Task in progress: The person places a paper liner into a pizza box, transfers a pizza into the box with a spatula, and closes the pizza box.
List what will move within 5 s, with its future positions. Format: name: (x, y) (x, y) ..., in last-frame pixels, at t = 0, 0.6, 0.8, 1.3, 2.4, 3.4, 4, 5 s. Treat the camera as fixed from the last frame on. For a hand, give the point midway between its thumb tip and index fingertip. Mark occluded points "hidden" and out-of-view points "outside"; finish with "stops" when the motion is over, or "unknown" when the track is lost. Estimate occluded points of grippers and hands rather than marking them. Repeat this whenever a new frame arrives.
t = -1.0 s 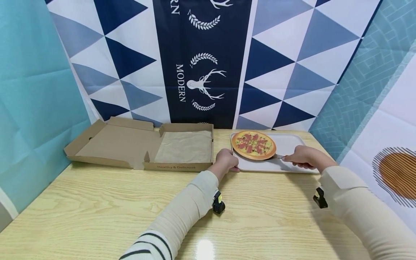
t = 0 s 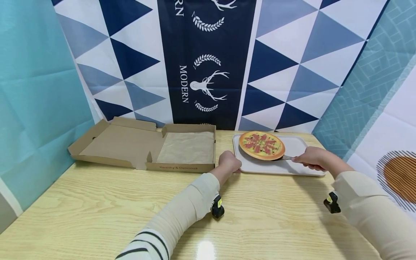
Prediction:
round pizza with red toppings: (261, 145) (263, 145) (262, 144) (257, 144) (250, 143) (240, 142) (230, 141) (211, 145)
metal spatula with wooden handle: (286, 157) (288, 156) (287, 156) (283, 156) (277, 153) (267, 151) (257, 149) (238, 151)
left hand: (244, 164) (246, 159) (248, 156) (241, 154) (220, 156) (202, 156) (190, 156) (176, 154)
right hand: (305, 164) (308, 162) (308, 161) (304, 159) (299, 157) (290, 155) (279, 152) (259, 152)

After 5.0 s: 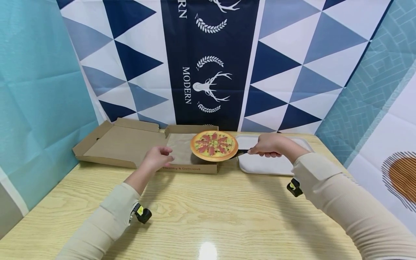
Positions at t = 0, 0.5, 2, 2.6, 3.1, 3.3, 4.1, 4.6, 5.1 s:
round pizza with red toppings: (214, 146) (209, 146) (203, 143) (196, 142) (191, 144) stops
metal spatula with wooden handle: (241, 152) (236, 152) (229, 150) (220, 148) (216, 150) (216, 151) (213, 149) stops
left hand: (179, 155) (170, 152) (166, 155) stops
right hand: (263, 153) (257, 155) (247, 153) (238, 151) (231, 153) (229, 153) (224, 150) (223, 142) (230, 141)

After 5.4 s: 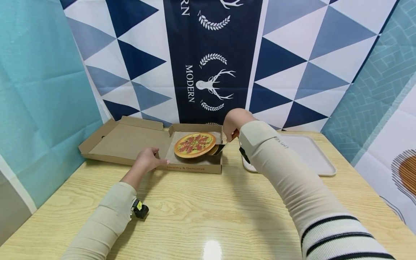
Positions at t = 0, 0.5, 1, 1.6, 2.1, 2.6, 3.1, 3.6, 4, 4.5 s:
metal spatula with wooden handle: (220, 147) (224, 147) (228, 144) (236, 141) (243, 143) (250, 151) (247, 157) (248, 160) (255, 161) (268, 162)
right hand: (237, 139) (241, 134) (247, 127) (256, 124) (269, 133) (278, 150) (275, 161) (276, 167) (284, 169) (297, 171)

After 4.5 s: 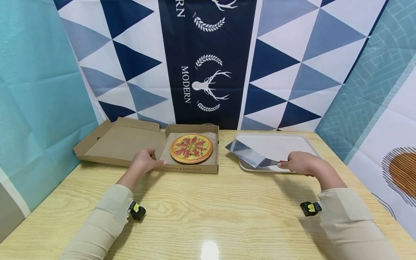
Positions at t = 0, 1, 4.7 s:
metal spatula with wooden handle: (263, 162) (278, 163) (310, 161)
right hand: (291, 169) (304, 174) (325, 166)

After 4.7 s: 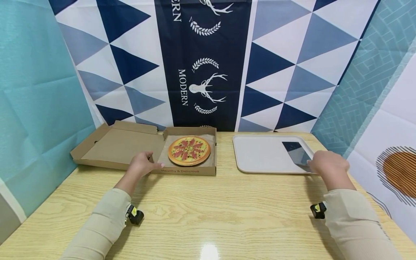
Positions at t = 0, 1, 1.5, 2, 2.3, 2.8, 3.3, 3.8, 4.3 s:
right hand: (321, 166) (303, 159) (291, 155) (269, 157) (255, 158) (238, 157) (223, 155) stops

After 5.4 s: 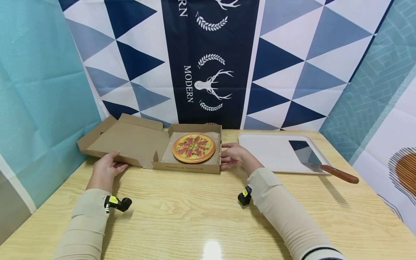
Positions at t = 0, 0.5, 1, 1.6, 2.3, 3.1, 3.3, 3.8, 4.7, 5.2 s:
round pizza with red toppings: (194, 148) (193, 150) (194, 153) (193, 156) (191, 158) (191, 159) (191, 159) (191, 159) (191, 160) (191, 163)
left hand: (123, 154) (121, 151) (124, 144) (123, 143) (124, 140) (126, 140) stops
right hand: (227, 150) (227, 154) (226, 158) (225, 163) (222, 168) (229, 159) (234, 150) (234, 138) (233, 144) (234, 148)

